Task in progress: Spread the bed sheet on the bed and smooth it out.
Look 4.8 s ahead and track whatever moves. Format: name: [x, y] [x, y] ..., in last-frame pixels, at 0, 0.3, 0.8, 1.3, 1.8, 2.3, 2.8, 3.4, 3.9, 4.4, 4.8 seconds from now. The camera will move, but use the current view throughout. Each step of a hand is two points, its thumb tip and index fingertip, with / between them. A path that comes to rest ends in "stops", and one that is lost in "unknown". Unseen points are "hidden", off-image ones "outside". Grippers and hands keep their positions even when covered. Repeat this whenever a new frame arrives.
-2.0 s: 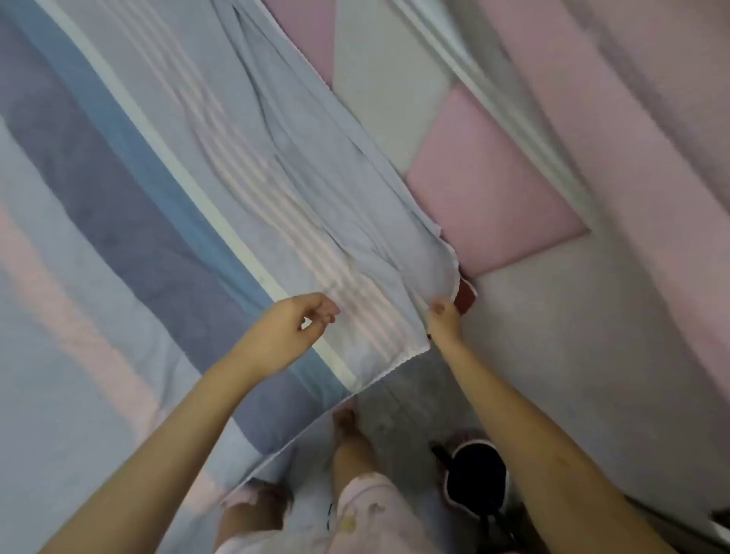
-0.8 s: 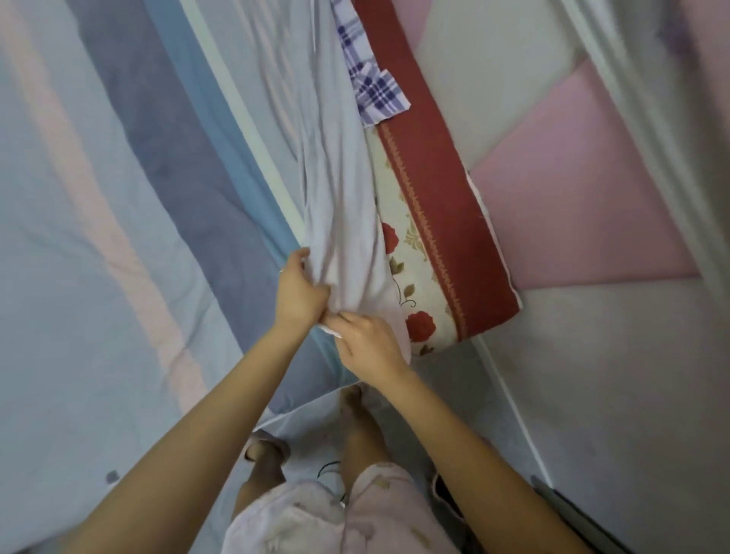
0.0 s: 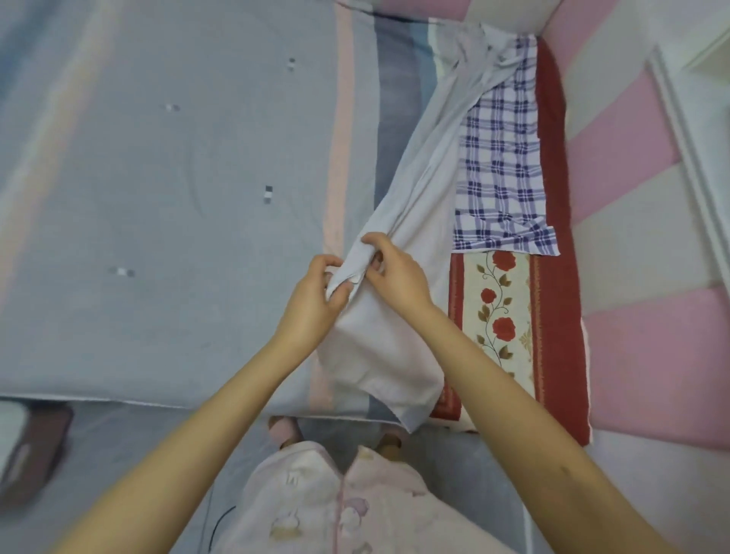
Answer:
striped blue-grey bed sheet: [240, 206] [165, 196] [115, 179] [28, 166] outside outside outside outside [0, 254] outside outside
left hand: [348, 283]/[343, 263] [235, 307]/[226, 283] [140, 302]/[120, 313] outside outside outside outside outside outside outside outside
right hand: [366, 265]/[362, 239] [259, 284]/[247, 267] [166, 258]/[164, 235] outside outside outside outside outside outside outside outside

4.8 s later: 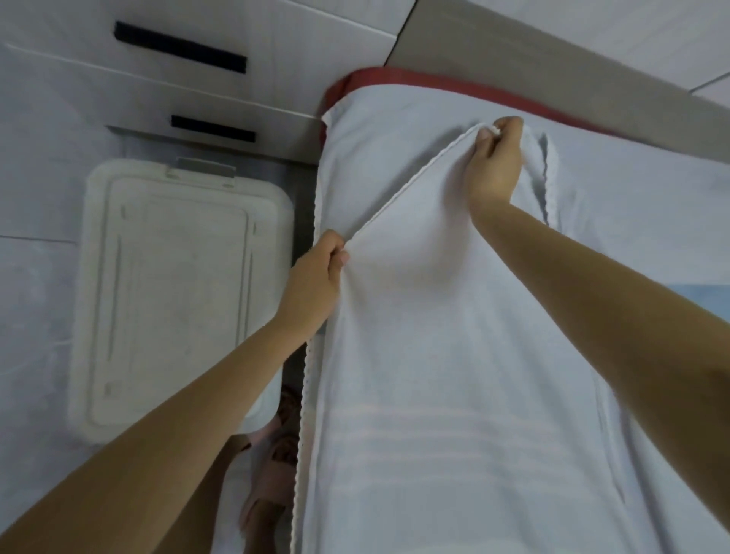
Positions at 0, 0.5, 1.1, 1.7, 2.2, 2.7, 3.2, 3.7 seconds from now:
striped blue-grey bed sheet: [502, 354] [488, 327] [463, 363] [442, 370] [464, 390] [480, 451] [505, 532] outside
left hand: [342, 248]/[342, 261] [345, 280]/[336, 295] [308, 330]/[307, 344] [314, 329]/[305, 338] [282, 446]/[282, 453] [311, 504]/[307, 503] [276, 538]/[272, 531] outside
right hand: [495, 133]/[493, 134] [444, 127]/[440, 107] [342, 185]/[354, 188] [347, 173]/[343, 175] [342, 370]/[334, 339] [347, 380]/[341, 341] [341, 417]/[321, 376] outside

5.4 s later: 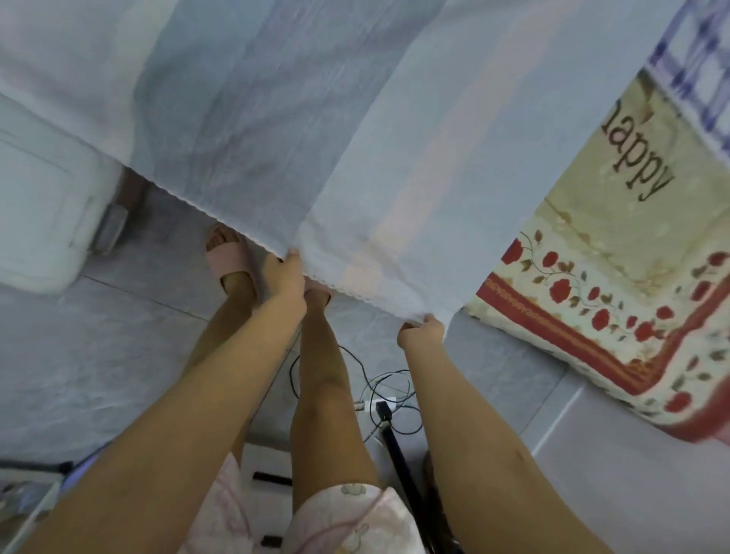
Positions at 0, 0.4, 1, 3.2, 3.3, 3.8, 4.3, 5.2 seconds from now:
striped blue-grey bed sheet: [331, 126] [353, 132] outside outside outside outside outside outside
left hand: [293, 249]/[291, 245] [287, 244]/[275, 245] [228, 21]/outside outside outside outside outside outside
right hand: [422, 313]/[423, 318] [448, 318]/[438, 319] [335, 127]/[338, 62] outside outside unknown

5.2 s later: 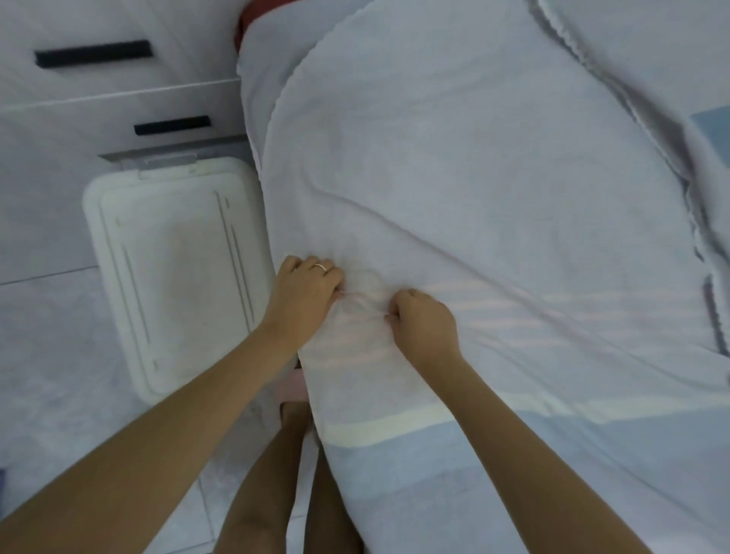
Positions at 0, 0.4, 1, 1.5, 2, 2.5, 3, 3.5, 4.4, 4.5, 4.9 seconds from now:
striped blue-grey bed sheet: [502, 251] [505, 266] [487, 238] [461, 208] [453, 224] [453, 209] [444, 273] [487, 391] [509, 512] [511, 529] outside
left hand: [336, 293]/[333, 290] [323, 299]/[322, 297] [281, 88]/[272, 97] [280, 87]/[281, 103] [277, 105]/[269, 118] [289, 249]/[299, 245] [274, 278]/[287, 274] [304, 400]/[310, 389] [357, 551]/[355, 521] outside/[359, 535] outside
right hand: [391, 307]/[396, 307] [389, 325]/[388, 323] [426, 79]/[435, 39] [397, 12]/[389, 6] [351, 69]/[362, 18] [323, 181]/[303, 137] [304, 289]/[303, 269] [373, 472]/[373, 469] outside outside outside

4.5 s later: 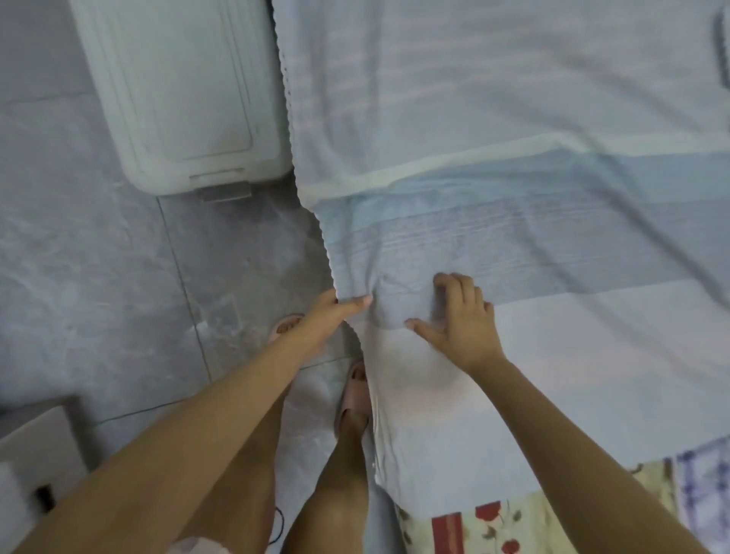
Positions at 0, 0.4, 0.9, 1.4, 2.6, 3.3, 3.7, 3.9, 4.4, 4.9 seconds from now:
striped blue-grey bed sheet: [525, 228] [541, 279] [558, 311] [544, 344] [550, 396] [548, 401] [560, 409] [564, 410] [559, 397] [580, 396]
left hand: [374, 298]/[369, 286] [387, 347]/[374, 329] [393, 414]/[385, 395] [373, 445]/[369, 445] [383, 461]/[363, 432] [374, 495]/[365, 473] [387, 510]/[373, 490] [384, 522]/[369, 504] [371, 505]/[362, 487] [378, 503]/[349, 492]
right hand: [410, 321]/[436, 295] [429, 328]/[433, 330] [443, 428]/[451, 385] [488, 431]/[486, 436] [513, 493]/[507, 494] [522, 500]/[506, 504] [558, 490]/[569, 497] [565, 501]/[566, 492] [493, 476]/[498, 438] [572, 460]/[615, 444]

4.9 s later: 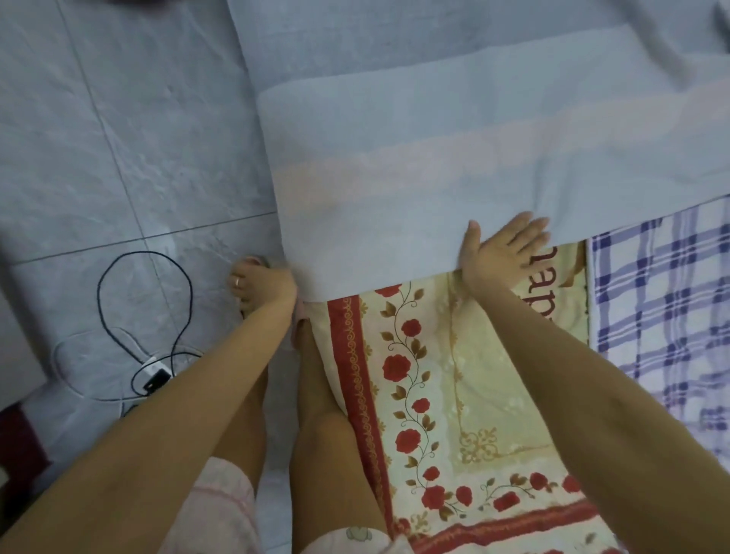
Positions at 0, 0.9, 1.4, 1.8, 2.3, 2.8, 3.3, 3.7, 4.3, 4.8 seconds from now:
striped blue-grey bed sheet: [479, 126] outside outside outside outside outside outside outside outside outside
left hand: [269, 269]/[241, 263] [402, 70]/outside outside outside outside outside outside outside outside outside
right hand: [475, 220]/[525, 210] [432, 33]/outside outside outside outside outside outside outside outside outside

